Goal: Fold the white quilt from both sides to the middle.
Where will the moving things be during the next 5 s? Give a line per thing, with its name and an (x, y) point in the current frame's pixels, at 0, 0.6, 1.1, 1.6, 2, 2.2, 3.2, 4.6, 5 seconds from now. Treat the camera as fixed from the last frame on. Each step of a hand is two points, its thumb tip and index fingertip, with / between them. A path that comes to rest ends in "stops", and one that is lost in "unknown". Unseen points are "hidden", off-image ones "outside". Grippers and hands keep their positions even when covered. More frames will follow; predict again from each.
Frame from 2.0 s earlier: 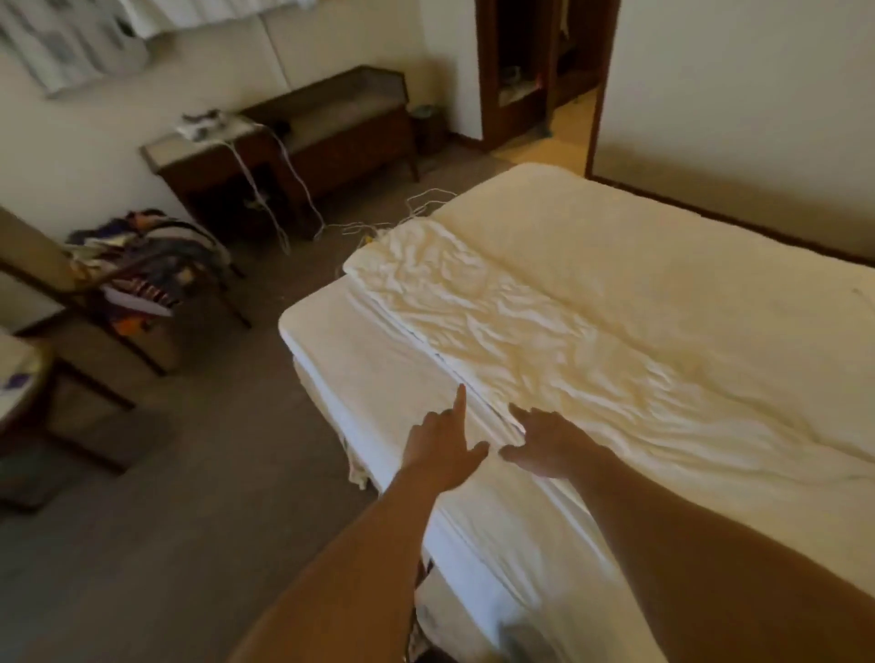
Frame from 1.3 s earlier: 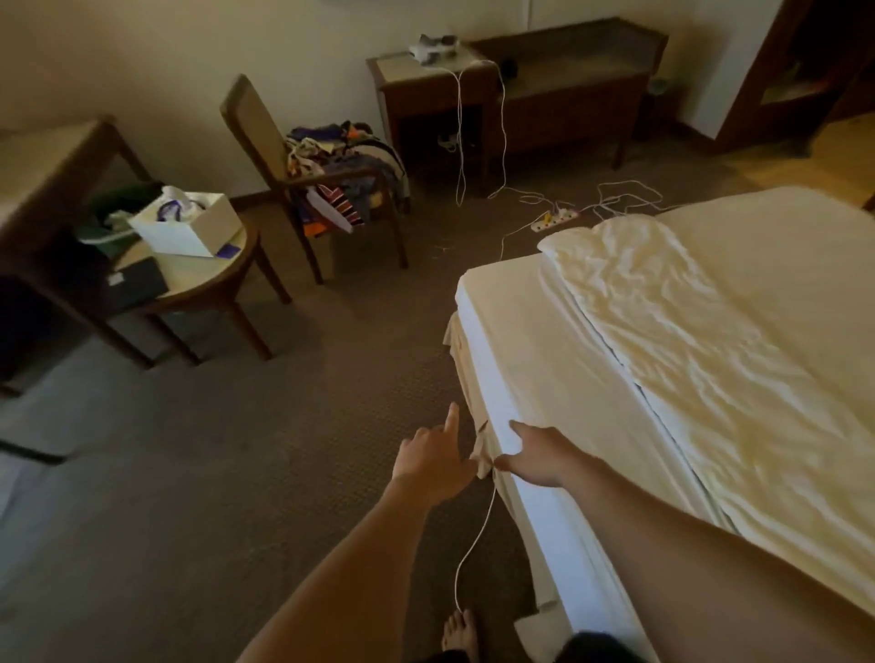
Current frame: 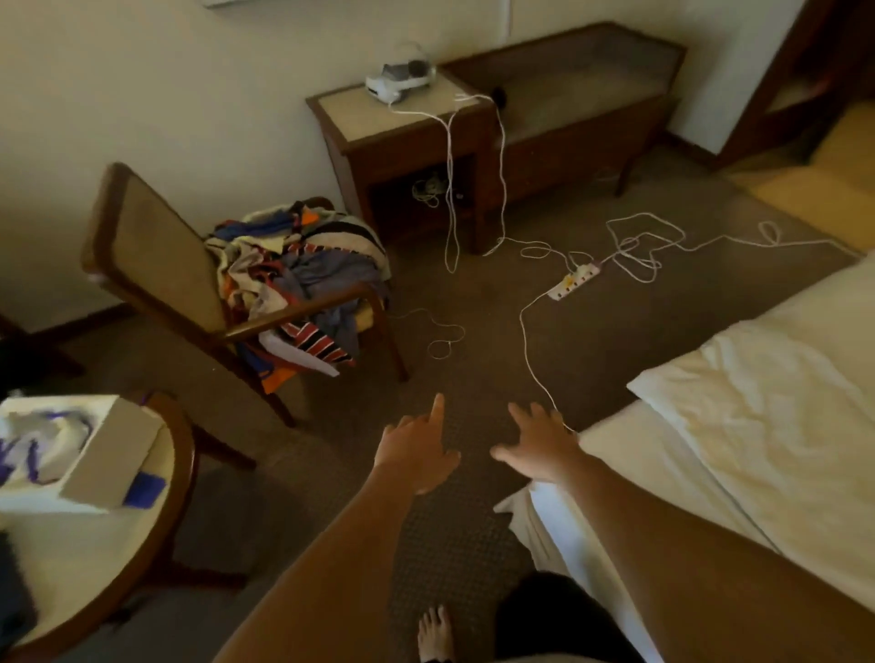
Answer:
left hand: (460, 449)/(440, 387) (526, 245)/(526, 204) (625, 174)/(636, 153) (722, 139)/(720, 140) (829, 113)/(826, 116) outside outside outside unknown
right hand: (492, 447)/(511, 401) (549, 258)/(575, 246) (633, 188)/(662, 189) (751, 150)/(775, 161) (850, 115)/(844, 146) outside outside outside outside

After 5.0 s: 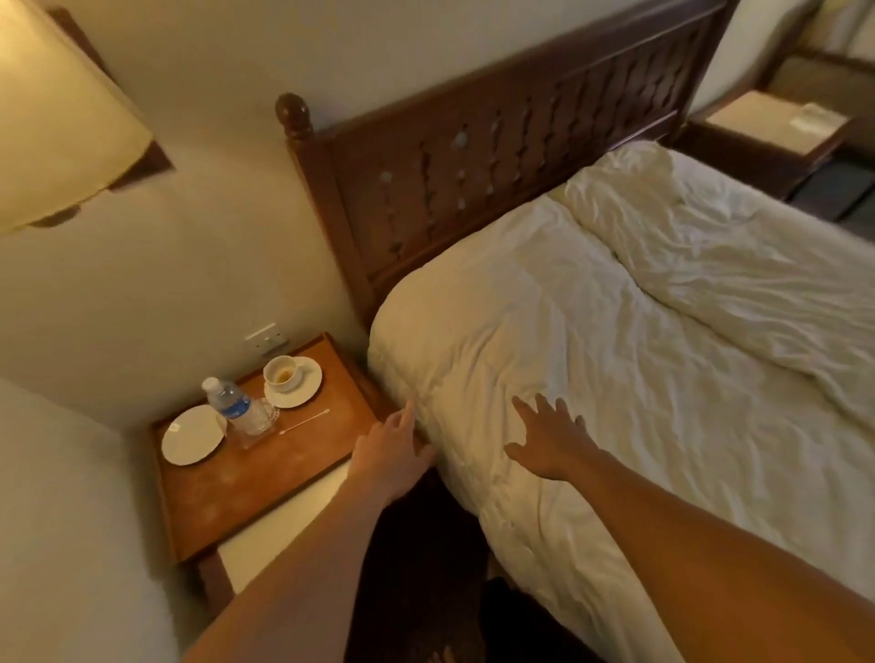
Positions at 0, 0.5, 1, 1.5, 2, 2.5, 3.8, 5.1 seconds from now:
left hand: (438, 440)/(414, 388) (444, 342)/(420, 307) (403, 309)/(381, 295) (391, 320)/(372, 310) (388, 324)/(380, 300) (418, 287)/(385, 257) (500, 225)/(492, 242) (567, 160)/(592, 149)
right hand: (505, 441)/(516, 393) (473, 326)/(482, 302) (447, 307)/(456, 285) (446, 312)/(457, 290) (448, 313)/(450, 290) (417, 310)/(417, 303) (540, 233)/(525, 243) (629, 225)/(645, 187)

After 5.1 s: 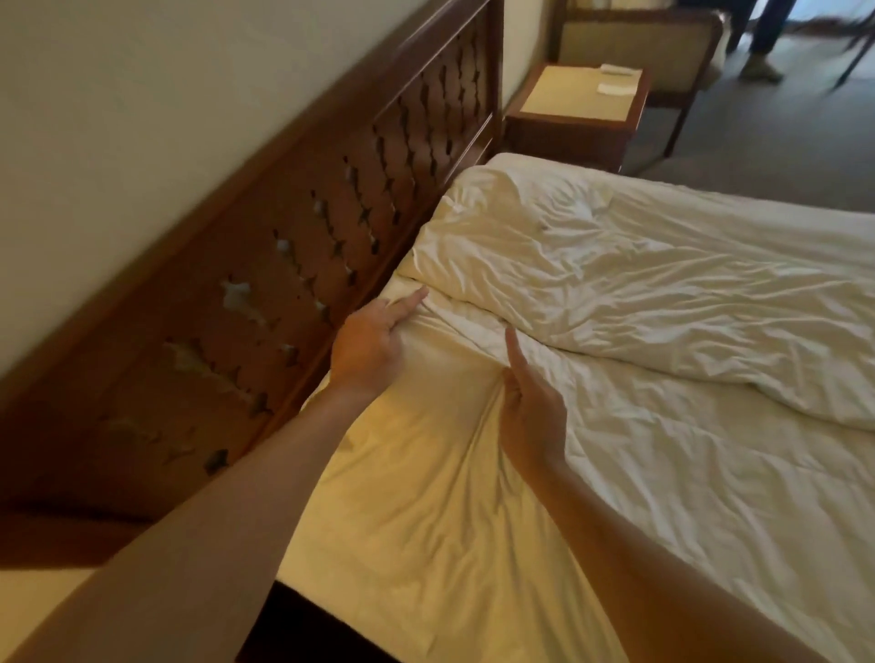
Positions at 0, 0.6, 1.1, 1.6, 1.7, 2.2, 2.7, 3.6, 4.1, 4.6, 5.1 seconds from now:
left hand: (390, 319)/(419, 284) (409, 289)/(407, 270) (415, 304)/(410, 289) (409, 292)/(404, 276) (412, 298)/(407, 281) (416, 296)/(412, 280) (358, 371)/(339, 367) (307, 413)/(280, 401) (302, 430)/(272, 420) (323, 412)/(288, 410) (348, 389)/(326, 378)
right hand: (517, 377)/(516, 325) (467, 295)/(468, 271) (466, 308)/(468, 287) (469, 296)/(465, 273) (467, 302)/(464, 281) (464, 307)/(462, 287) (426, 317)/(426, 296) (398, 324)/(402, 298) (396, 330)/(399, 302) (382, 333)/(381, 308) (381, 334)/(378, 308)

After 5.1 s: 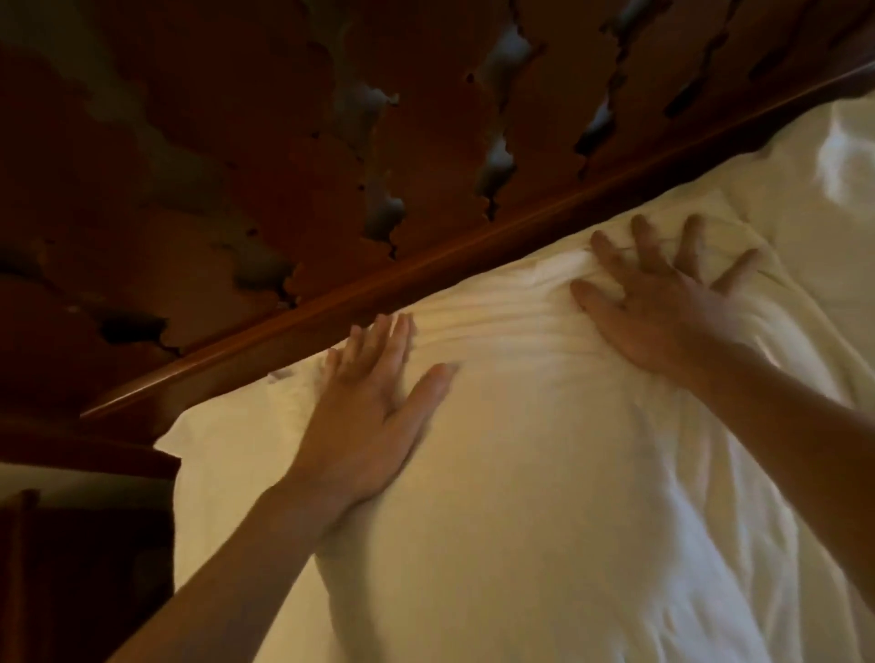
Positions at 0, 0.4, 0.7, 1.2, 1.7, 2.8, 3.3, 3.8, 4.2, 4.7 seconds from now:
left hand: (444, 366)/(419, 304) (451, 386)/(411, 319) (623, 426)/(617, 324) (574, 463)/(569, 380) (751, 450)/(775, 397) outside outside (821, 462)/(854, 401) outside (729, 590)/(777, 526)
right hand: (579, 284)/(602, 229) (575, 291)/(595, 246) (653, 376)/(692, 304) (739, 446)/(764, 383) outside outside outside outside outside outside

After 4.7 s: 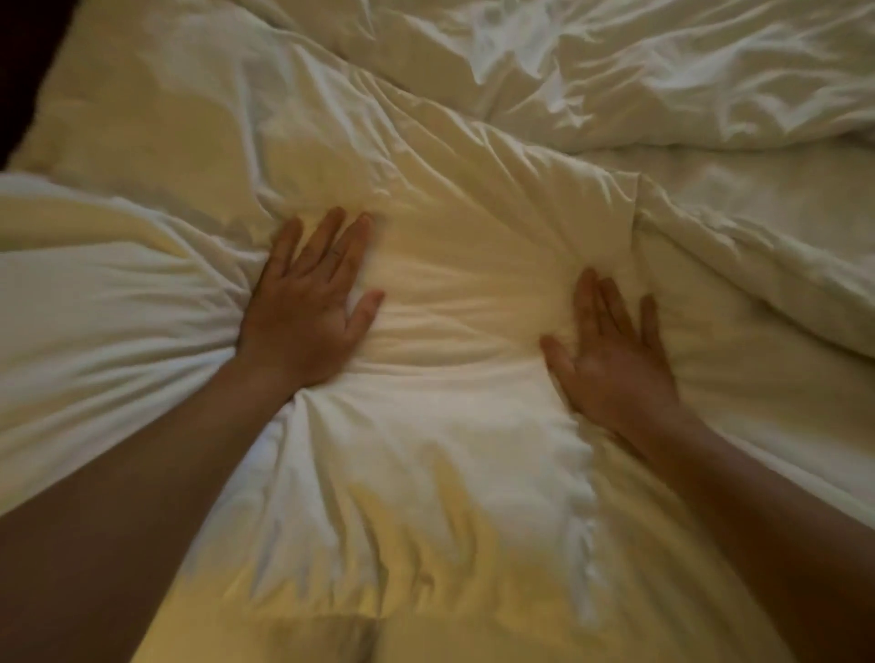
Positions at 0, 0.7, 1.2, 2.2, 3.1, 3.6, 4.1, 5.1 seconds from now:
left hand: (377, 289)/(361, 222) (442, 455)/(409, 375) (522, 381)/(496, 306) (637, 114)/(629, 51) (599, 215)/(570, 172) (581, 232)/(558, 181) (572, 382)/(538, 321) (629, 495)/(601, 417)
right hand: (554, 342)/(593, 283) (575, 528)/(605, 454) (872, 383)/(868, 331) outside (653, 199)/(668, 134) (750, 217)/(798, 159) (596, 350)/(620, 269) (781, 528)/(849, 461)

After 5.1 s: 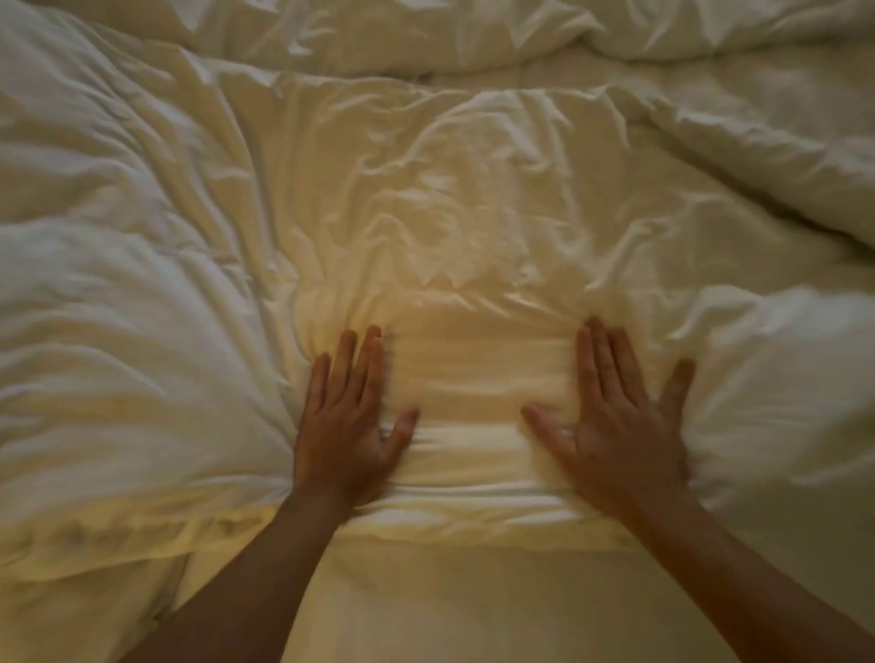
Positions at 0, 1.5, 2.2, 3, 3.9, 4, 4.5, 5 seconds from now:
left hand: (409, 407)/(373, 341) (747, 194)/(751, 92) outside (701, 77)/(665, 20) (757, 306)/(684, 255) (749, 328)/(678, 260) (798, 340)/(741, 261) (771, 416)/(697, 326)
right hand: (534, 407)/(588, 337) outside outside (867, 40)/outside (787, 283)/(813, 215) (783, 304)/(808, 239) outside outside

